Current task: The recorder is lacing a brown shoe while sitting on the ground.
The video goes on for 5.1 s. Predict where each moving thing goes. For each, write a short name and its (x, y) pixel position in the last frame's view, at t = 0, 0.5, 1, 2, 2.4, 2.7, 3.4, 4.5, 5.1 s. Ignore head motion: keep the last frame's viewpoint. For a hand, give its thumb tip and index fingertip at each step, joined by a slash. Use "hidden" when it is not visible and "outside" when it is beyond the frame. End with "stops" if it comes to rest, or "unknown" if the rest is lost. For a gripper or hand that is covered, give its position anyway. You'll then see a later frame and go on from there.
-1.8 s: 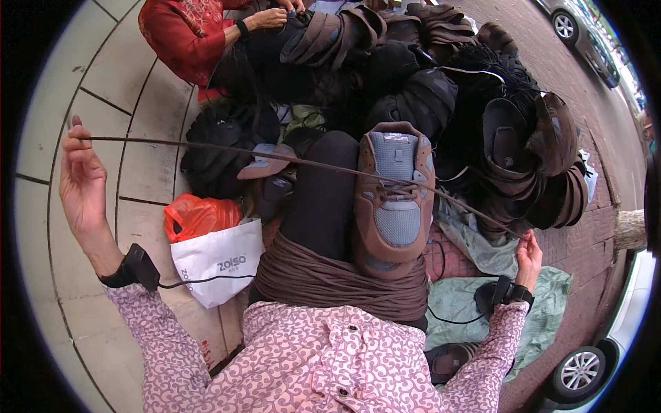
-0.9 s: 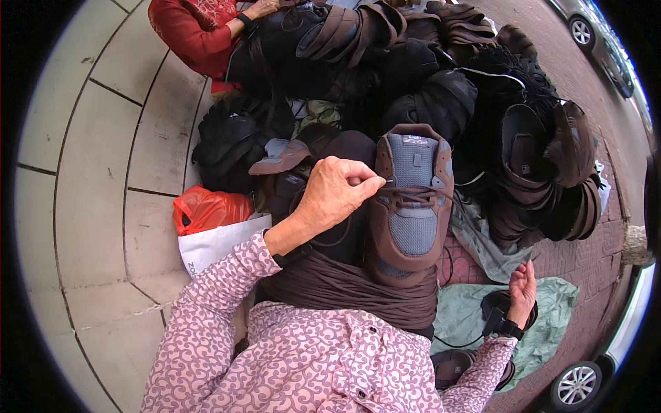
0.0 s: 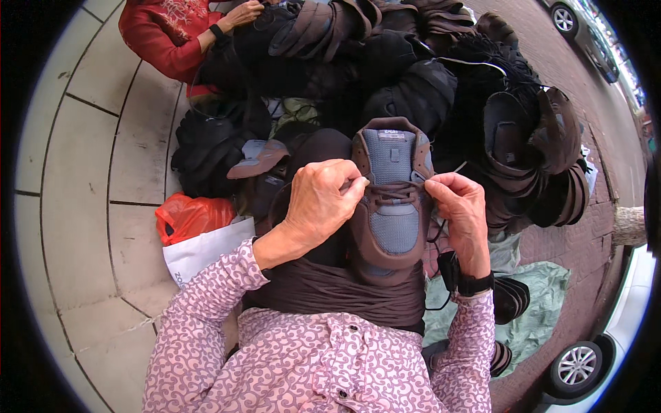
brown shoelace: (393, 190) (394, 190) (394, 189) (390, 190) (379, 191) (375, 190) (403, 194) (410, 174) (379, 180)
left hand: (361, 179)/(354, 180) (362, 178)/(353, 180) (364, 178)/(354, 179) (364, 176)/(355, 176) (358, 181)/(350, 180) (357, 176)/(350, 177) (409, 169)/(412, 161) (405, 174)/(401, 171) (250, 130)/(253, 130)
right hand: (429, 183)/(429, 183) (432, 178)/(434, 178) (433, 178)/(434, 181) (417, 177)/(424, 177) (380, 179)/(373, 169) (377, 183)/(374, 176) (425, 181)/(429, 180) (420, 157)/(422, 150) (429, 154)/(432, 134)

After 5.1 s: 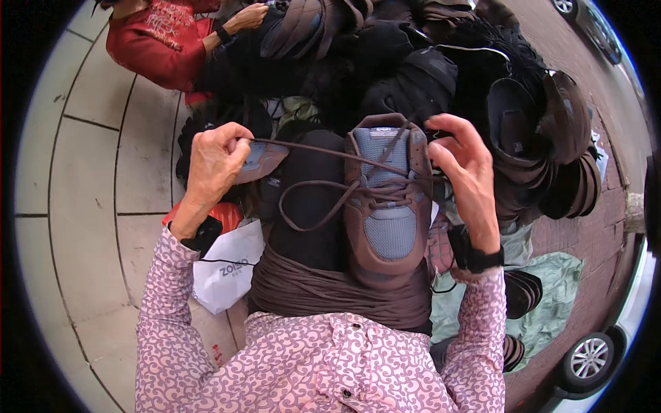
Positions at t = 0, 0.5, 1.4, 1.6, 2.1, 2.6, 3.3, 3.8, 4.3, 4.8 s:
brown shoelace: (378, 180) (370, 182) (371, 181) (371, 181) (375, 181) (371, 181) (390, 184) (379, 188) (398, 179) (391, 176)
left hand: (243, 137)/(246, 137) (255, 156)/(259, 154) (220, 161)/(223, 160) (204, 162)/(206, 163) (196, 173)/(196, 174) (196, 161)/(198, 155) (375, 196)/(371, 190) (356, 202)/(354, 194) (363, 203)/(364, 192) (360, 167)/(360, 158)
right hand: (428, 152)/(430, 129) (411, 183)/(411, 172) (432, 206)/(431, 197) (432, 205)/(433, 196) (408, 189)/(414, 185) (420, 159)/(413, 144) (401, 146)/(398, 135) (396, 158)/(387, 150) (543, 87)/(542, 85) (454, 147)/(449, 142)

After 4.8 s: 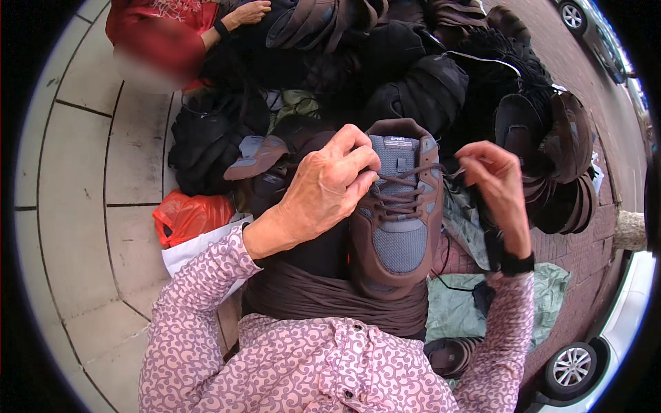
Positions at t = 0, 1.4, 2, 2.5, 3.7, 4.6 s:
brown shoelace: (400, 186) (384, 197) (390, 193) stops
left hand: (369, 176)/(372, 167) (297, 232)/(293, 238) (187, 208)/(195, 231) (133, 198)/(143, 195) (121, 183)/(133, 177) (206, 167)/(215, 165)
right hand: (462, 161)/(457, 155) (418, 180)/(419, 171) (451, 189)/(447, 181) (485, 177)/(481, 169) (527, 214)/(525, 212) (495, 198)/(491, 190)

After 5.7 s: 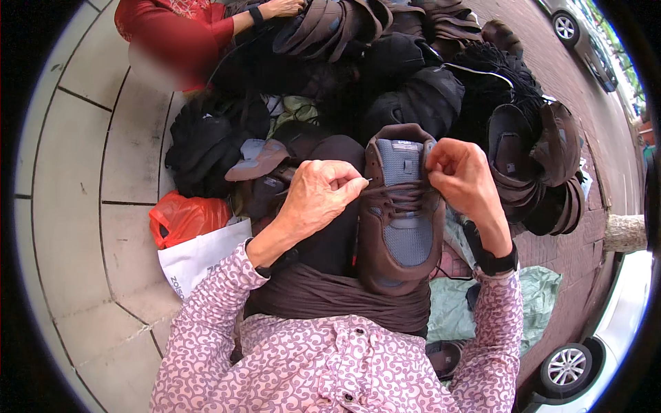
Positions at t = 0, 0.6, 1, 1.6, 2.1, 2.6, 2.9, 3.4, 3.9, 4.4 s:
brown shoelace: (401, 196) (389, 197) (394, 197) (409, 185) (404, 197) (419, 201) (409, 203) (397, 188) (382, 183) (386, 184)
left hand: (360, 181)/(355, 183) (369, 181)/(360, 181) (364, 179)/(356, 181) (389, 149)/(392, 146) (416, 170)/(421, 160) (413, 180)/(417, 172) (416, 173)/(414, 166) (380, 155)/(379, 150) (197, 113)/(198, 112) (286, 150)/(292, 139)
right hand: (439, 175)/(434, 166) (394, 176)/(392, 164) (389, 184)/(385, 168) (470, 144)/(474, 144) (433, 178)/(436, 179) (435, 176)/(437, 177) (433, 178)/(434, 177) (426, 155)/(423, 151) (424, 152)/(419, 151) (438, 151)/(430, 150)

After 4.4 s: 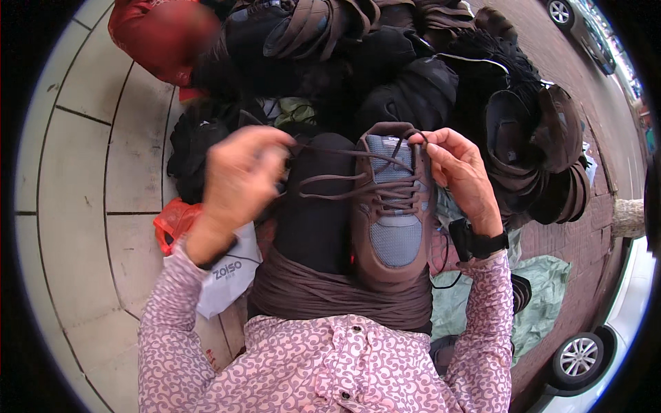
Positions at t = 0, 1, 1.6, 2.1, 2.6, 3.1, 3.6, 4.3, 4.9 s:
brown shoelace: (379, 180) (398, 170) (393, 177) (395, 178) (390, 178) (395, 171) (410, 178) (385, 180) (374, 177)
left hand: (276, 153)/(282, 140) (353, 173)/(369, 155) (381, 150)/(381, 141) (385, 163)/(383, 155) (350, 158)/(345, 157) (380, 144)/(379, 140) (397, 164)/(389, 155) (220, 84)/(241, 77) (154, 125)/(169, 114)
right hand: (431, 143)/(424, 142) (554, 70)/(544, 65) (411, 183)/(413, 172) (412, 191)/(416, 181) (427, 162)/(429, 157) (489, 147)/(474, 138) (557, 183)/(553, 167) (429, 166)/(431, 160) (415, 170)/(417, 170)

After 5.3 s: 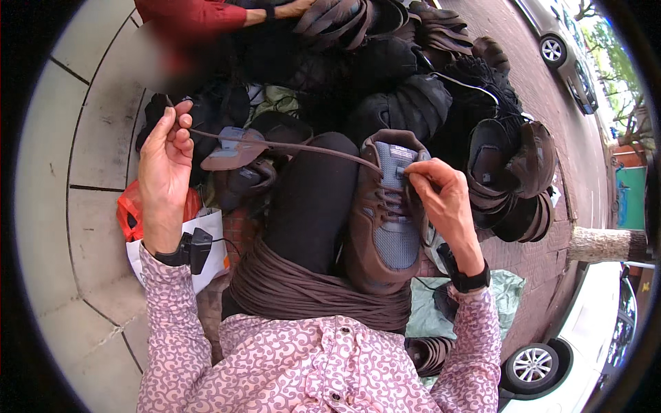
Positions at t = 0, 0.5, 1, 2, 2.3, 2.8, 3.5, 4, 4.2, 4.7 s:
brown shoelace: (383, 183) (383, 183) (384, 183) (395, 195) (403, 199) (406, 205) (415, 210) (380, 202) (379, 197) (382, 187)
left hand: (166, 111)/(182, 103) (165, 125)/(177, 113) (180, 140)/(190, 135) (360, 184)/(364, 197) (380, 167)/(378, 170) (384, 172)/(375, 171) (397, 170)/(386, 165) (394, 162)/(388, 163) (387, 153)/(386, 149) (379, 155)/(383, 151)
right hand: (410, 176)/(408, 174) (413, 171)/(407, 157) (409, 167)/(407, 158) (251, 356)/(246, 346) outside outside (251, 395)/(253, 381) (415, 170)/(416, 162) (406, 172)/(400, 161) (407, 176)/(405, 165)

